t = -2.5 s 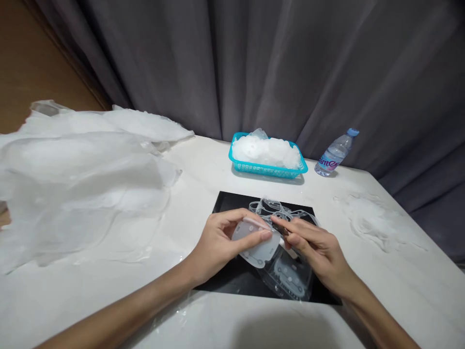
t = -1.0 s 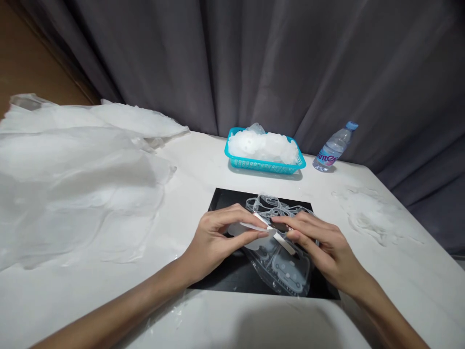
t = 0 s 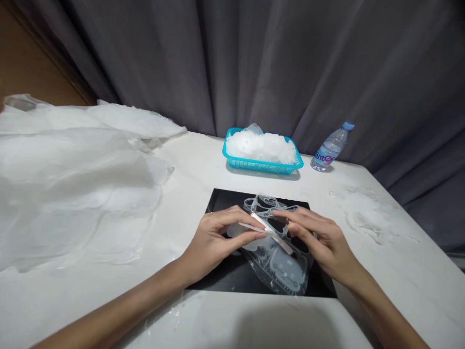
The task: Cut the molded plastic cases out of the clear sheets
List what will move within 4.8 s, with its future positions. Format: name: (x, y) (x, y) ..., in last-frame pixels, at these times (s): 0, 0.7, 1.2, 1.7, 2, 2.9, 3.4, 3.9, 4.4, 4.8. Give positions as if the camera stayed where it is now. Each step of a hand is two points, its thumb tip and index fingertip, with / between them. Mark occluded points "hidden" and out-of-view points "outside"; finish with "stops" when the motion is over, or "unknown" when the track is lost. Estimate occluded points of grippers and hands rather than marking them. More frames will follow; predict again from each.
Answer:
red-handled thread snips: (282, 222) (309, 192) (305, 191) (310, 193) (319, 201) stops
white-handled craft knife: (274, 235) (274, 235) (274, 235) (274, 235) (274, 235) (305, 247) (302, 271) (295, 277) (290, 300) (301, 297)
translucent molded plastic case: (250, 230) (247, 232) (254, 122) hidden hidden hidden hidden hidden hidden hidden
translucent molded plastic case: (259, 250) (259, 250) (259, 250) (259, 250) (260, 245) (254, 236) stops
translucent molded plastic case: (287, 267) (287, 267) (287, 267) (287, 267) (288, 262) (289, 265) (291, 259) (293, 252) (294, 246) (294, 243)
clear plastic sheet with cutouts: (271, 209) (271, 209) (271, 209) (271, 209) (272, 216) (277, 214) (278, 216) stops
left hand: (262, 236)/(265, 232) (262, 231)/(257, 232) (270, 119)/(260, 120) (256, 260)/(267, 250) (257, 261)/(260, 241) (248, 292)/(262, 257) (248, 290)/(259, 261) (249, 295)/(256, 263) (247, 296)/(258, 257) (245, 299)/(260, 255)
right hand: (292, 226)/(275, 211) (310, 193)/(305, 190) (308, 192)/(303, 189) (312, 195)/(307, 192) (286, 214)/(285, 209) (277, 244)/(271, 246) (267, 254)/(261, 256) (263, 260)/(263, 264) (262, 259)/(256, 267) (268, 263)/(264, 268)

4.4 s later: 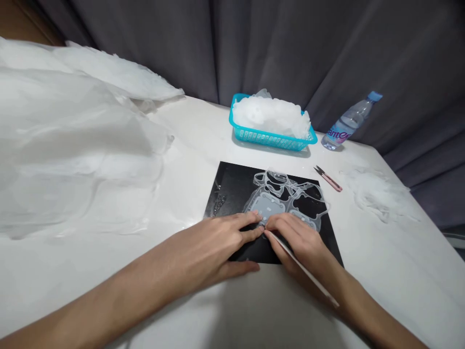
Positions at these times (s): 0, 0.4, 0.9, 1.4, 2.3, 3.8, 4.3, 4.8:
white-handled craft knife: (304, 269) (315, 266) (300, 268) (325, 210) (361, 257) (294, 226) (294, 207) (312, 227)
translucent molded plastic case: (267, 207) (267, 207) (271, 204) (286, 205) (261, 209) (263, 240) (271, 229) (268, 222)
translucent molded plastic case: (305, 220) (305, 217) (308, 222) (289, 225) (287, 230) (286, 249) (287, 238) (283, 241)
left hand: (257, 265)/(267, 230) (255, 267)/(268, 227) (258, 223)/(250, 232) (261, 214)/(252, 227) (269, 207)/(260, 202) (266, 221)/(264, 235) (263, 223)/(264, 227) (265, 222)/(264, 218)
right hand: (273, 232)/(266, 238) (278, 235)/(274, 240) (269, 227)/(259, 211) (303, 186)/(294, 188) (312, 206)/(287, 206) (265, 211)/(266, 218) (283, 186)/(281, 194) (277, 211)/(272, 218)

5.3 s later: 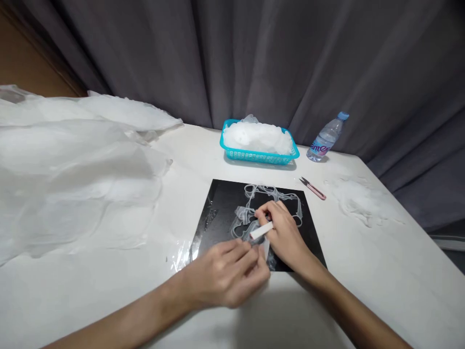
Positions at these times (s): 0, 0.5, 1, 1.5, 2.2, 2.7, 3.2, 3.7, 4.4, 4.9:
white-handled craft knife: (262, 231) (292, 243) (291, 249) (288, 247) (294, 252) (299, 255) (300, 248) (294, 244) hidden hidden
translucent molded plastic case: (263, 250) (247, 232) (245, 236) (242, 236) (243, 238) (244, 243) (246, 238) (247, 233) (281, 141) hidden
translucent molded plastic case: (266, 251) (269, 254) (269, 254) (269, 254) (269, 254) (269, 254) (269, 254) (269, 254) (259, 236) (259, 230)
left hand: (254, 261)/(261, 267) (247, 216)/(243, 222) (251, 224)/(246, 225) (252, 223)/(246, 227) (250, 222)/(243, 223) (251, 226)/(244, 227) (252, 226)/(245, 225) (248, 219)/(242, 227) (248, 250)/(257, 235) (257, 283)/(269, 246)
right hand: (259, 210)/(260, 220) (267, 221)/(261, 222) (262, 227)/(258, 228) (262, 225)/(259, 231) (264, 229)/(259, 225) (264, 229)/(267, 241) (267, 225)/(265, 236) (266, 222)/(266, 230) (286, 127)/(288, 129) (300, 115)/(291, 129)

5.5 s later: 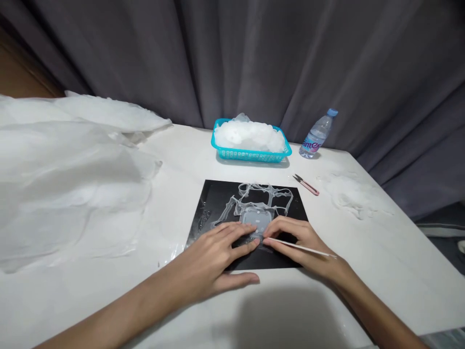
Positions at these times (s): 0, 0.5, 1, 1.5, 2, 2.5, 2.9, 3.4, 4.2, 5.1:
white-handled craft knife: (302, 248) (295, 256) (303, 257) (295, 260) (306, 261) (290, 267) (286, 265) (334, 202) (297, 252) (288, 233)
translucent molded plastic case: (256, 222) (256, 221) (257, 221) (257, 222) (258, 223) (257, 218) (250, 214) (252, 219) (244, 257) (242, 228)
clear plastic sheet with cutouts: (259, 201) (258, 201) (260, 200) (259, 201) (260, 201) (259, 201) (255, 201) (265, 202) (254, 210) (260, 202)
left hand: (256, 282)/(262, 243) (258, 290)/(261, 244) (257, 291)/(263, 243) (257, 291)/(261, 245) (257, 291)/(263, 243) (248, 258)/(258, 245) (256, 227)/(254, 243) (251, 225)/(241, 239) (254, 237)/(253, 225) (246, 211)/(234, 213)
right hand: (269, 241)/(267, 243) (264, 244)/(259, 248) (272, 246)/(266, 248) (265, 247)/(260, 249) (273, 245)/(267, 248) (261, 242)/(255, 236) (261, 234)/(252, 227) (306, 179)/(302, 187) (274, 218)/(262, 214) (269, 214)/(270, 207)

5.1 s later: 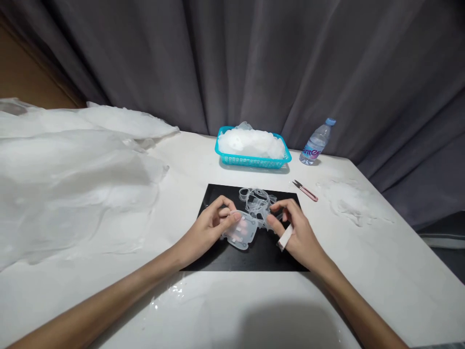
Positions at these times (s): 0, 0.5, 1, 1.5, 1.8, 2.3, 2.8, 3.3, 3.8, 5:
white-handled craft knife: (286, 237) (286, 249) (273, 233) (297, 222) (292, 217) (370, 193) (300, 206) (306, 202) (296, 212) (294, 207)
translucent molded plastic case: (240, 230) (242, 240) (257, 283) (246, 241) (244, 241) (241, 236) (237, 161) (229, 124) (232, 125) (231, 117)
clear plastic sheet with cutouts: (259, 207) (260, 208) (260, 205) (271, 206) (272, 199) (347, 198) hidden hidden hidden hidden
large translucent plastic sheet: (76, 191) (76, 191) (76, 191) (76, 191) (76, 191) (76, 191) (76, 191) (76, 191) (37, 187) (69, 169)
left hand: (245, 214)/(235, 216) (257, 237)/(240, 226) (274, 277)/(260, 254) (255, 245)/(249, 237) (252, 245)/(247, 239) (250, 240)/(244, 238) (248, 151)/(242, 155) (229, 125)/(228, 123) (137, 176)/(141, 172) (234, 107)/(230, 109)
right hand: (268, 218)/(269, 212) (260, 240)/(255, 224) (272, 212)/(264, 212) (285, 205)/(286, 192) (291, 199)/(288, 200) (362, 188)/(369, 182) (301, 190)/(300, 188) (308, 187)/(307, 186) (297, 197)/(296, 194) (294, 192)/(293, 192)

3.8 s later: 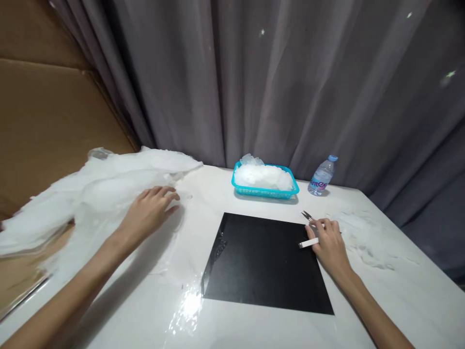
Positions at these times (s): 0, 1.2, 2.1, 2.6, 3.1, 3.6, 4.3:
white-handled craft knife: (310, 242) (307, 237) (316, 299) (318, 302) (319, 301) (316, 301) (316, 290)
translucent molded plastic case: (249, 161) (249, 154) (267, 263) (268, 265) (277, 266) (274, 271) (276, 263)
large translucent plastic sheet: (116, 211) (129, 197) stops
left hand: (175, 203)/(177, 199) (251, 146)/(247, 146) (268, 258)/(270, 258) (269, 254)/(265, 258) (267, 256)/(267, 258) (268, 267)/(266, 262) (272, 269)/(271, 261)
right hand: (309, 227)/(309, 224) (306, 221)/(305, 221) (285, 263)/(282, 256) (282, 267)/(282, 263) (289, 264)/(286, 262) (289, 258)/(285, 257) (292, 255)/(290, 246)

